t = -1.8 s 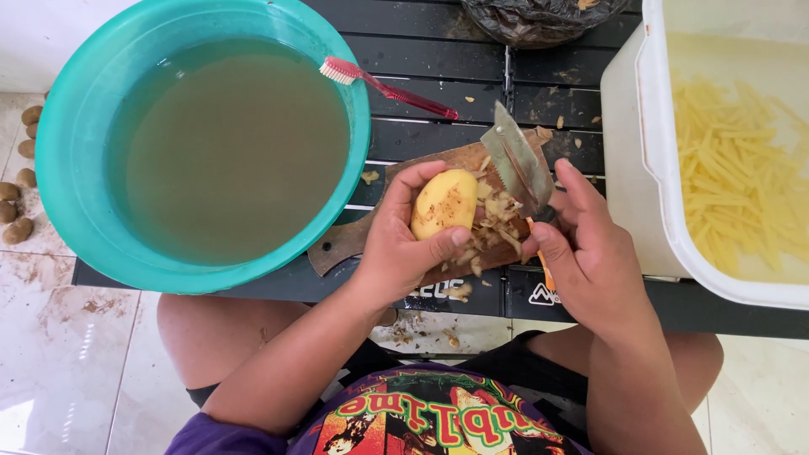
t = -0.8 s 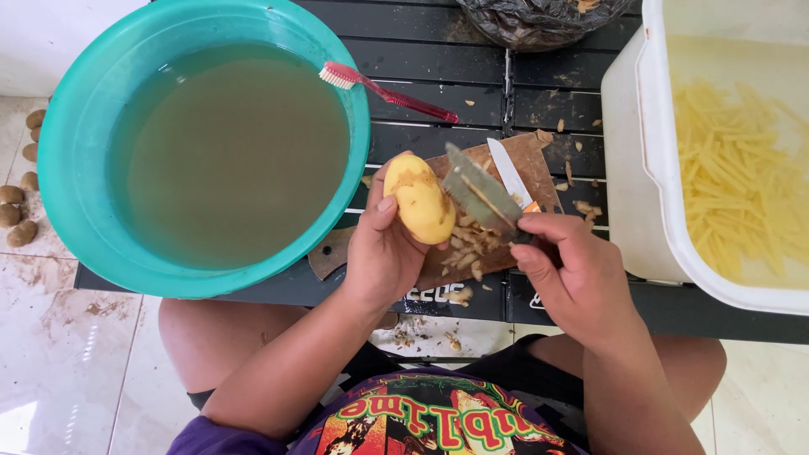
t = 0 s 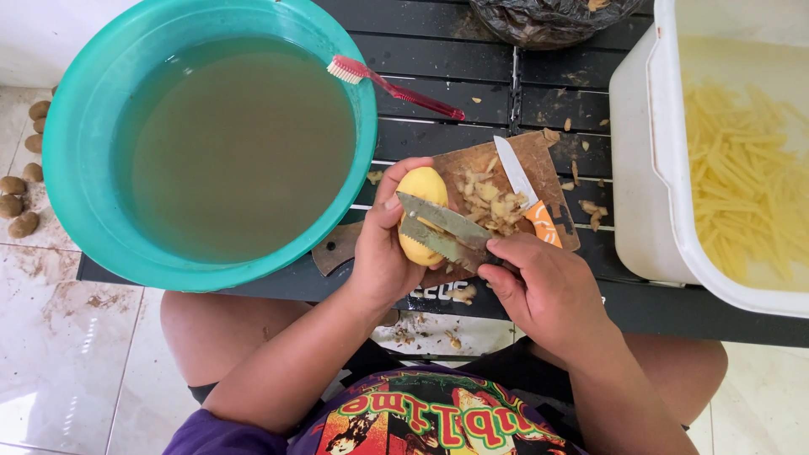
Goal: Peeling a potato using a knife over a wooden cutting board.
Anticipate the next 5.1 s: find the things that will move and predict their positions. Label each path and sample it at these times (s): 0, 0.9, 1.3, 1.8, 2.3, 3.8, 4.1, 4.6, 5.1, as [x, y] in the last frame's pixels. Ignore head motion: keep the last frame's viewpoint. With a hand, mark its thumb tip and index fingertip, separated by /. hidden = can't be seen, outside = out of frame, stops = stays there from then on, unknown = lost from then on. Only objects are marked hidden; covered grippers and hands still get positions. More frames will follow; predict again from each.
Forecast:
partly peeled yellow potato: [422, 215] [444, 240] [415, 215] [414, 215] [437, 240] [434, 216] [434, 217] [431, 215] [418, 213]
slotted metal peeler knife with dark handle: [449, 235] [501, 172] [444, 230] [435, 239] [443, 216] [501, 152] [506, 155] [508, 150] [457, 223]
left hand: [399, 200]/[425, 161] [427, 224]/[454, 180] [390, 189]/[421, 173] [394, 187]/[424, 172] [426, 201]/[446, 185] [407, 188]/[446, 164] [406, 194]/[448, 166] [410, 197]/[442, 166] [393, 189]/[430, 172]
right hand: [489, 268]/[492, 244] [529, 234]/[515, 209] [482, 269]/[488, 244] [469, 275]/[478, 257] [480, 261]/[493, 244] [521, 219]/[502, 181] [526, 219]/[505, 182] [529, 223]/[513, 182] [501, 258]/[510, 234]

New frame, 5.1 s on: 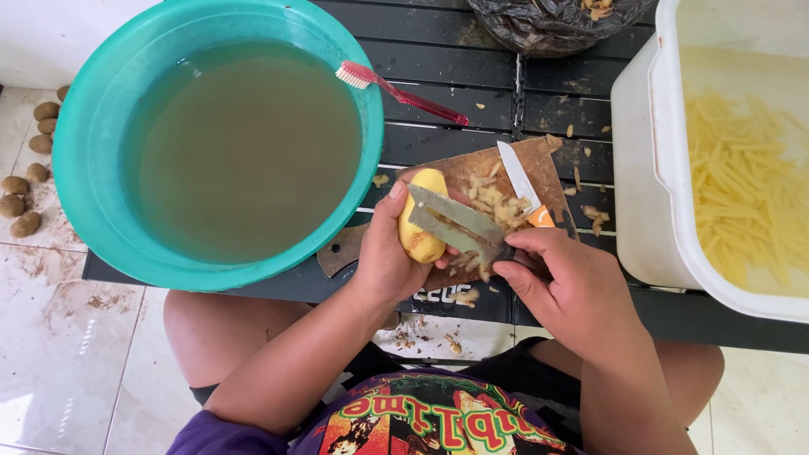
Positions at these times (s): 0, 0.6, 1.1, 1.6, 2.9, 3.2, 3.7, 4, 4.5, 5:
partly peeled yellow potato: [423, 216] [425, 211] [432, 215] [447, 236] [441, 224] [440, 223] [435, 220] [426, 214] [440, 213] [463, 208]
slotted metal peeler knife with dark handle: [461, 226] [454, 243] [448, 233] [446, 218] [492, 165] [483, 172] [495, 166] [453, 229] [514, 174] [518, 167]
left hand: [398, 192]/[435, 175] [396, 185]/[432, 174] [406, 189]/[442, 176] [424, 205]/[456, 193] [420, 198]/[452, 184] [418, 197]/[451, 183] [411, 192]/[446, 181] [404, 190]/[440, 185] [448, 238]/[442, 165] [472, 242]/[449, 175]
right hand: [505, 261]/[514, 237] [498, 270]/[506, 252] [489, 260]/[498, 244] [486, 254]/[502, 235] [526, 224]/[532, 190] [519, 229]/[516, 196] [530, 228]/[541, 195] [501, 261]/[511, 238] [545, 230]/[561, 211] [549, 223]/[565, 207]

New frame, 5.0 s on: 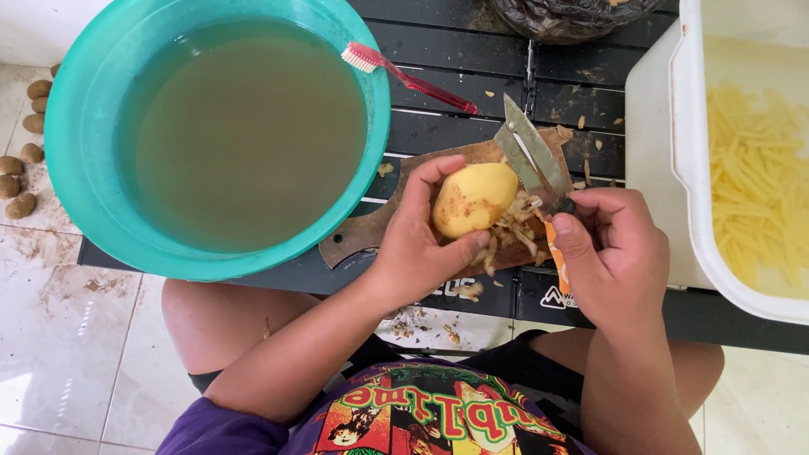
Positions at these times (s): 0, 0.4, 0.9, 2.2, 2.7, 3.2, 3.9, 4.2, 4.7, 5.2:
partly peeled yellow potato: [474, 200] [456, 203] [456, 192] [471, 200] [470, 199] [465, 211] [455, 202] [458, 203] [454, 200] [452, 210]
slotted metal peeler knife with dark handle: [532, 158] [500, 195] [482, 199] [575, 137] [585, 135] [505, 185] [485, 209] [485, 215] [483, 213] [492, 197]
left hand: [482, 236]/[460, 165] [479, 226]/[455, 162] [474, 223]/[447, 155] [471, 236]/[466, 172] [467, 231]/[444, 179] [480, 245]/[451, 183] [480, 241]/[458, 156] [485, 244]/[463, 161] [479, 239]/[451, 157] [480, 242]/[452, 179]
right hand: [562, 218]/[579, 202] [541, 244]/[556, 218] [514, 243]/[536, 228] [576, 207]/[568, 168] [592, 206]/[605, 179] [527, 236]/[548, 215] [529, 265]/[543, 230] [528, 264]/[545, 234] [525, 262]/[542, 240] [528, 249]/[551, 230]

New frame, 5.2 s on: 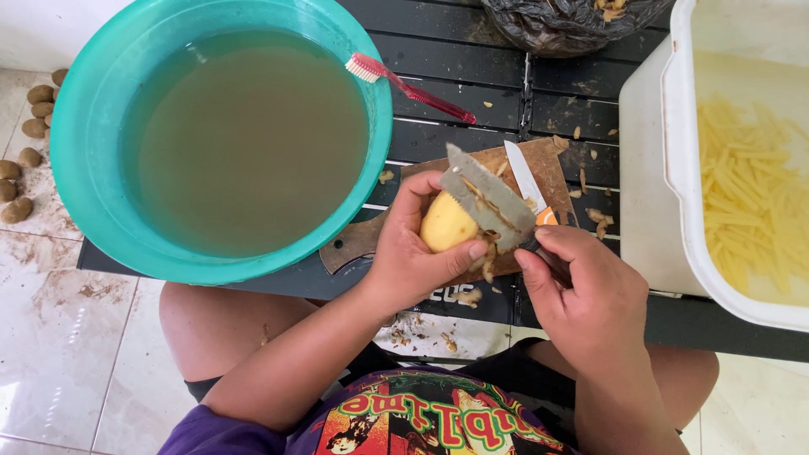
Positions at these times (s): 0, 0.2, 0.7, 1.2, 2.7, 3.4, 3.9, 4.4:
partly peeled yellow potato: [451, 216] [450, 214] [450, 215] [448, 208] [434, 208] [439, 213] [446, 219] [461, 231]
slotted metal peeler knife with dark handle: [490, 203] [553, 167] [560, 160] [525, 186] [460, 228] [461, 241] [461, 229] [509, 186]
left hand: [479, 247]/[452, 186] [480, 248]/[449, 180] [478, 247]/[451, 182] [464, 241]/[446, 171] [413, 193]/[444, 167] [416, 207]/[446, 169] [428, 211]/[455, 174] [442, 222]/[471, 191]
right hand: [525, 254]/[548, 237] [558, 238]/[575, 189] [555, 232]/[553, 175] [542, 252]/[575, 199] [504, 269]/[514, 244] [502, 272]/[520, 252] [499, 263]/[519, 244] [537, 241]/[573, 195]

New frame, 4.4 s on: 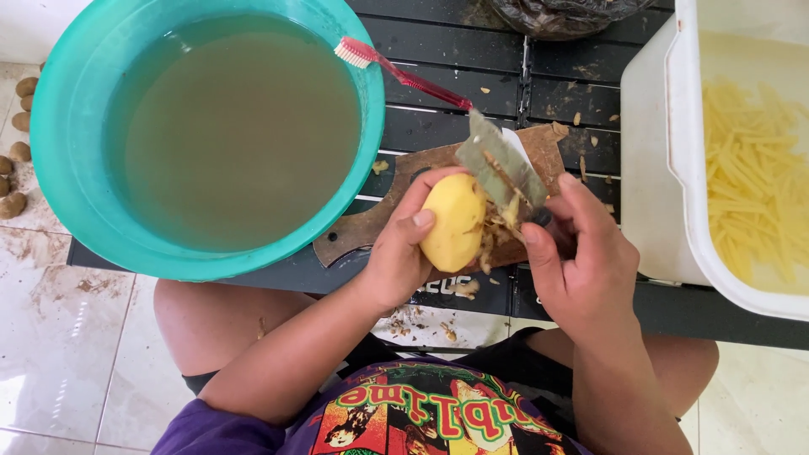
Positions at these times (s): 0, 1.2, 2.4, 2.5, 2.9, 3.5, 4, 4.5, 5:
partly peeled yellow potato: [454, 222] [447, 229] [438, 202] [433, 196] [432, 187] [469, 230] [452, 212] [443, 204] [431, 191]
slotted metal peeler knife with dark handle: [503, 174] [472, 198] [499, 188] [473, 210] [458, 223] [509, 161] [531, 156] [517, 169] [461, 225]
left hand: [434, 213]/[464, 181] [428, 195]/[458, 185] [412, 179]/[444, 150] [403, 177]/[438, 155] [391, 170]/[423, 145] [443, 207]/[475, 173] [422, 194]/[456, 160] [411, 184]/[442, 155] [396, 168]/[430, 149]
right hand: [533, 231]/[570, 182] [509, 238]/[529, 225] [535, 229]/[549, 209] [513, 244]/[526, 223] [502, 253]/[513, 235] [541, 215]/[557, 195] [547, 215]/[523, 186] [540, 225]/[508, 202] [496, 257]/[504, 232]

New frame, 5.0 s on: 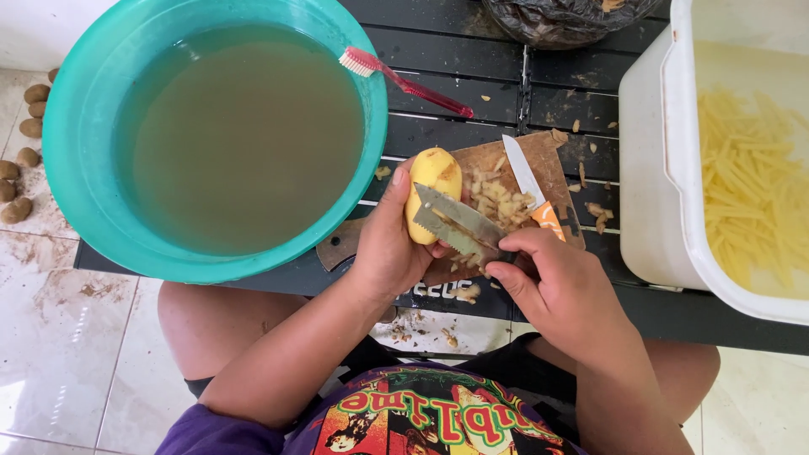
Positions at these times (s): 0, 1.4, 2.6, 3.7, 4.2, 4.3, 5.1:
partly peeled yellow potato: [434, 196] [447, 206] [450, 208] [442, 202] [441, 202] [441, 201] [424, 209]
slotted metal peeler knife with dark handle: [463, 229] [465, 216] [512, 161] [507, 157] [507, 163] [513, 157] [519, 163]
left hand: [399, 173]/[433, 154] [418, 188]/[446, 166] [421, 190]/[449, 165] [419, 184]/[440, 161] [416, 184]/[439, 161] [417, 184]/[437, 159] [413, 200]/[433, 180]
right hand: [497, 260]/[505, 235] [500, 257]/[517, 237] [536, 225]/[523, 199] [539, 223]/[541, 194] [537, 232]/[512, 239] [541, 231]/[534, 226] [537, 231]/[565, 209]

